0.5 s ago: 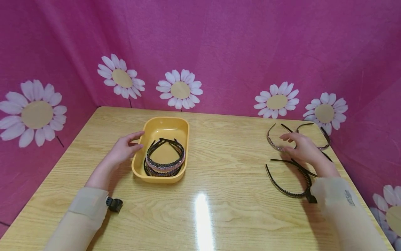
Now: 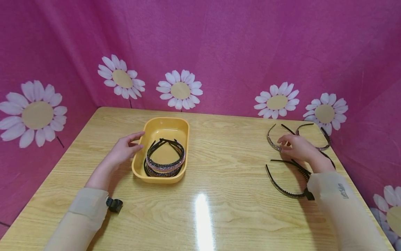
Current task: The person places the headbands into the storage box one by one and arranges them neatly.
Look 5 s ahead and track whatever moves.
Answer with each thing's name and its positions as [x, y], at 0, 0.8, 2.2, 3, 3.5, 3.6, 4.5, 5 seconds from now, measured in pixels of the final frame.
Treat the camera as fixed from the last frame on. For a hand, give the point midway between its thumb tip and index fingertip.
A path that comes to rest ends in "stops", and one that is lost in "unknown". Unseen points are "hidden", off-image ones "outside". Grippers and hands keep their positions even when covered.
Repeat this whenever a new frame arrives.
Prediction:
pink rhinestone headband: [278, 149] [277, 148] [274, 139] [272, 132] [273, 128] [272, 127] [268, 120] [260, 118]
right hand: [278, 146] [277, 148] [275, 141] [275, 134] [275, 130] [275, 128] [271, 122] [264, 120]

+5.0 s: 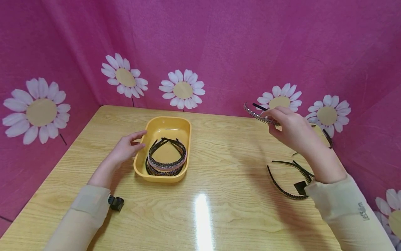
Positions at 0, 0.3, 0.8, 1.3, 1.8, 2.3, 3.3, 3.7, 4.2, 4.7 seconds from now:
pink rhinestone headband: [263, 119] [258, 120] [246, 123] [230, 124] [212, 128] [188, 137] [165, 151] [162, 155] [159, 162] [159, 164]
right hand: [266, 121] [261, 122] [250, 124] [236, 125] [219, 129] [199, 137] [176, 151] [172, 154] [169, 159] [168, 161]

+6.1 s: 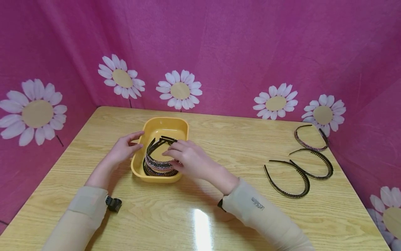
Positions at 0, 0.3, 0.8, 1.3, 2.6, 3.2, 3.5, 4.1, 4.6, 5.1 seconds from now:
dark rhinestone headband: [289, 195] [289, 195] [289, 195] [289, 195] [289, 195] [289, 195] [289, 195] [284, 193] [283, 192] [278, 187]
right hand: [171, 157] [174, 155] [186, 148] [208, 140] [282, 134] [275, 160] [275, 173] [281, 190] [282, 190] [277, 185]

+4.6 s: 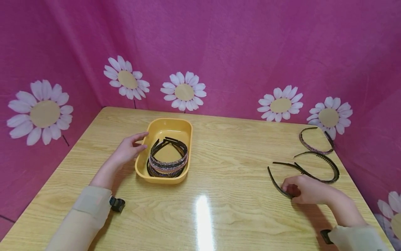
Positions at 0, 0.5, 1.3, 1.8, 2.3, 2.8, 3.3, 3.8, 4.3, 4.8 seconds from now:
dark rhinestone headband: [289, 196] [284, 191] [281, 180] [280, 170] [279, 160] [276, 150] [276, 142] [266, 136] [251, 129] [234, 124]
right hand: [286, 193] [282, 188] [278, 177] [276, 168] [273, 159] [270, 150] [265, 142] [256, 136] [246, 129] [232, 125]

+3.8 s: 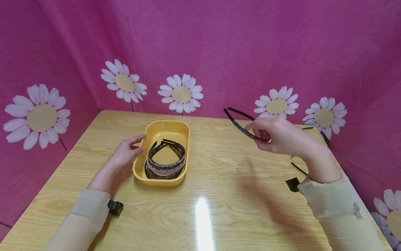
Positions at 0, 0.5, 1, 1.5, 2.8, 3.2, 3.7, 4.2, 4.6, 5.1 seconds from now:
dark rhinestone headband: [251, 136] [241, 130] [226, 125] [211, 124] [170, 143] [166, 149] [161, 154] [158, 160] stops
right hand: [252, 137] [242, 130] [228, 126] [214, 125] [175, 143] [172, 149] [165, 153] [163, 158] stops

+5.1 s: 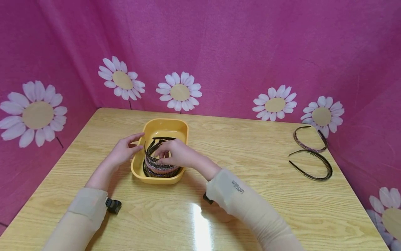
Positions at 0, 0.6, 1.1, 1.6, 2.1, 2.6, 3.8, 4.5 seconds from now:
right hand: [161, 158] [168, 155] [179, 147] [192, 144] [213, 142] [239, 137] [298, 134] [301, 155]

